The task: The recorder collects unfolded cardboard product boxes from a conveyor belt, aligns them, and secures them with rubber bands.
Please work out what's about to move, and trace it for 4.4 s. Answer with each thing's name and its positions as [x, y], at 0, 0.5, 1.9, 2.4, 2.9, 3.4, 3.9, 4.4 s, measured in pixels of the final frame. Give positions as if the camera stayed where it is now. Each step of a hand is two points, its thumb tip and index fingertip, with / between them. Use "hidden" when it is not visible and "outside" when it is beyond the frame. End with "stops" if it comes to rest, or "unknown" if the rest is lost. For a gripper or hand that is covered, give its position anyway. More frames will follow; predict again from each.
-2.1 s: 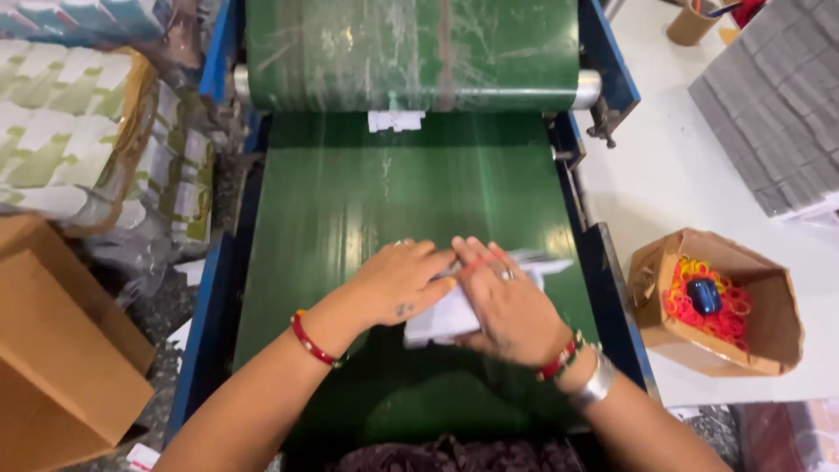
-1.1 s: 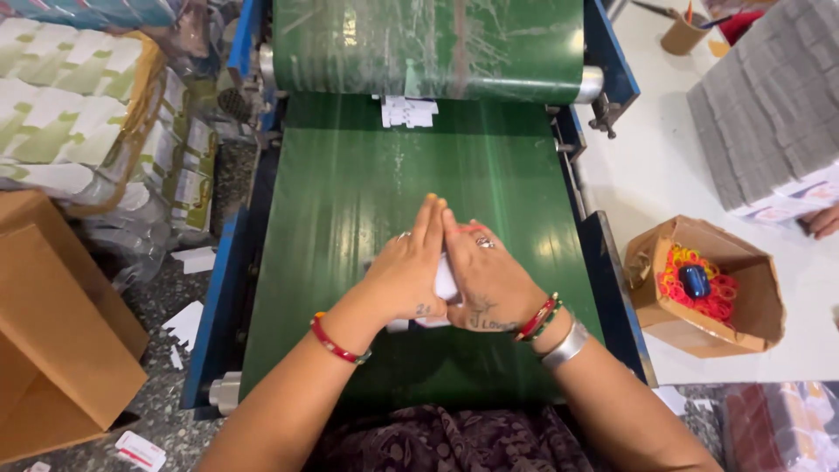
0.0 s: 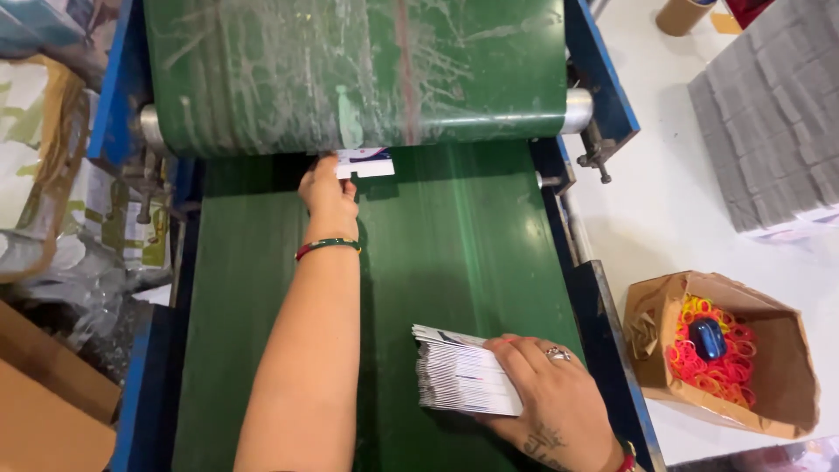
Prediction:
thick stack of flat white cartons: [475, 375] [454, 422] [396, 414] outside outside outside outside outside
small bunch of flat white cartons: [362, 163] [398, 302] hidden hidden hidden hidden hidden hidden
left hand: [332, 153]/[330, 157] [341, 321]/[343, 301] [390, 464]/[379, 369] outside outside outside outside/[358, 416] outside/[248, 427]
right hand: [482, 413]/[488, 344] [478, 469]/[462, 390] [462, 361]/[431, 314] [494, 420]/[424, 418] outside outside [579, 452]/[571, 387] [588, 395]/[512, 316]

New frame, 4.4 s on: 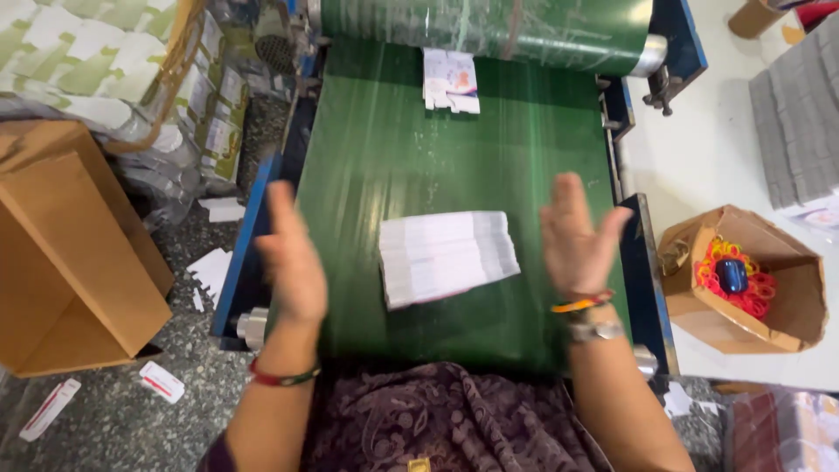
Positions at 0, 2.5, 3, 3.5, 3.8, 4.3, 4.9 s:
thick stack of flat white cartons: [447, 257] hidden outside stops
flat printed white carton: [451, 81] [451, 96] [445, 101] [481, 201] [524, 268] [507, 308] [484, 291]
strip of stuck-together printed cartons: hidden hidden hidden hidden hidden [562, 215] [660, 196]
left hand: [344, 249]/[347, 196] [422, 101]/[426, 106] [421, 103]/[419, 101] [434, 220]/[433, 208] [470, 271]/[475, 250] [468, 305]/[470, 278] [450, 303]/[459, 274]

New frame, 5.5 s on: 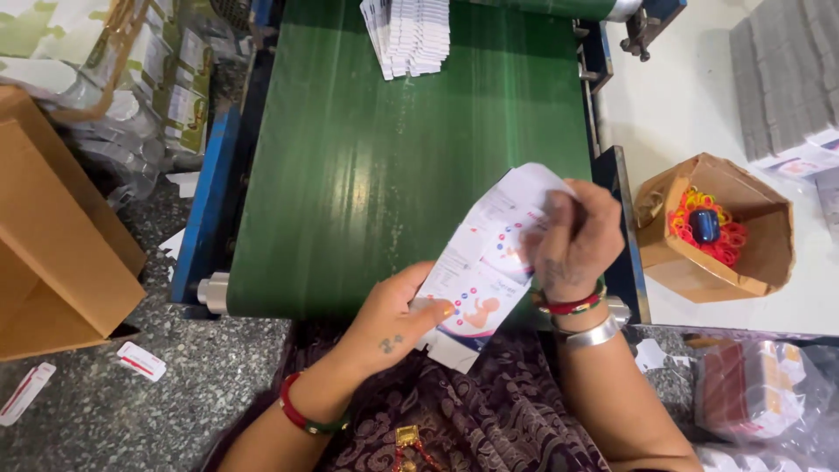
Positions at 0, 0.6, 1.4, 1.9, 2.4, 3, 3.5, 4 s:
flat printed white carton: [469, 304] [488, 291] [468, 227] [514, 183] [509, 205] [510, 163] hidden hidden
strip of stuck-together printed cartons: [514, 229] [564, 196] [629, 82] stops
stack of flat printed cartons: [406, 37] [406, 37] [406, 37] [406, 37] [409, 42] [426, 110] [486, 158] [458, 193]
left hand: [450, 304]/[456, 267] [446, 290]/[453, 278] [431, 253]/[438, 234] [348, 73]/[349, 89] [380, 18]/[381, 33] [413, 117]/[394, 104] [415, 218]/[415, 126] [445, 246]/[414, 152]
right hand: [562, 193]/[569, 185] [612, 178]/[613, 176] [491, 237]/[500, 193] [526, 192]/[548, 166] [520, 212]/[546, 192] [519, 174]/[536, 147] [460, 212]/[478, 154] [442, 236]/[508, 166]

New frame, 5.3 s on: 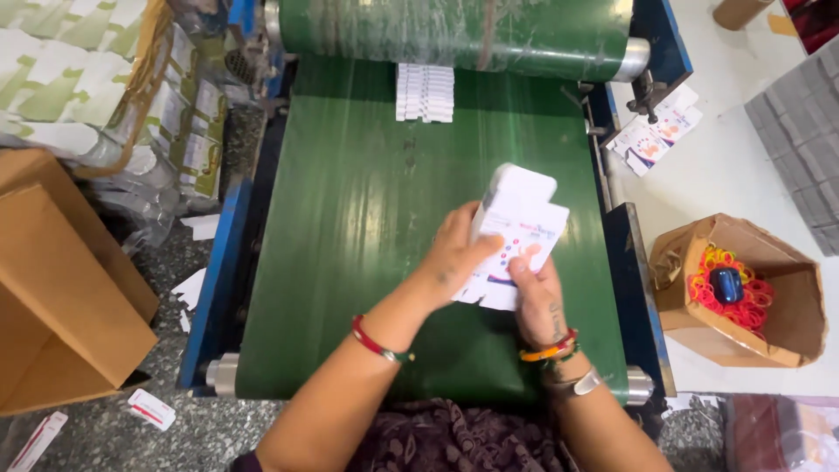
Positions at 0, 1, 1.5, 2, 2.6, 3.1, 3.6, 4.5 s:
stack of flat printed cartons: [513, 239] [509, 214] [511, 228] [500, 235] [457, 283] [441, 295] [438, 279] [516, 222]
small bunch of flat white cartons: [425, 93] [414, 108] [418, 141] [455, 229] hidden hidden hidden hidden
left hand: [493, 234]/[476, 203] [391, 77]/[393, 87] [395, 121]/[393, 130] [433, 250]/[430, 225] [456, 329]/[419, 232] [425, 303]/[443, 240] [423, 305]/[425, 241] [370, 96]/[375, 123]
right hand: [519, 261]/[510, 233] [512, 252]/[513, 238] [518, 258]/[528, 238] [503, 255]/[502, 220] [457, 325]/[495, 234] [560, 297]/[585, 241] [476, 295]/[496, 227] [510, 242]/[524, 208]

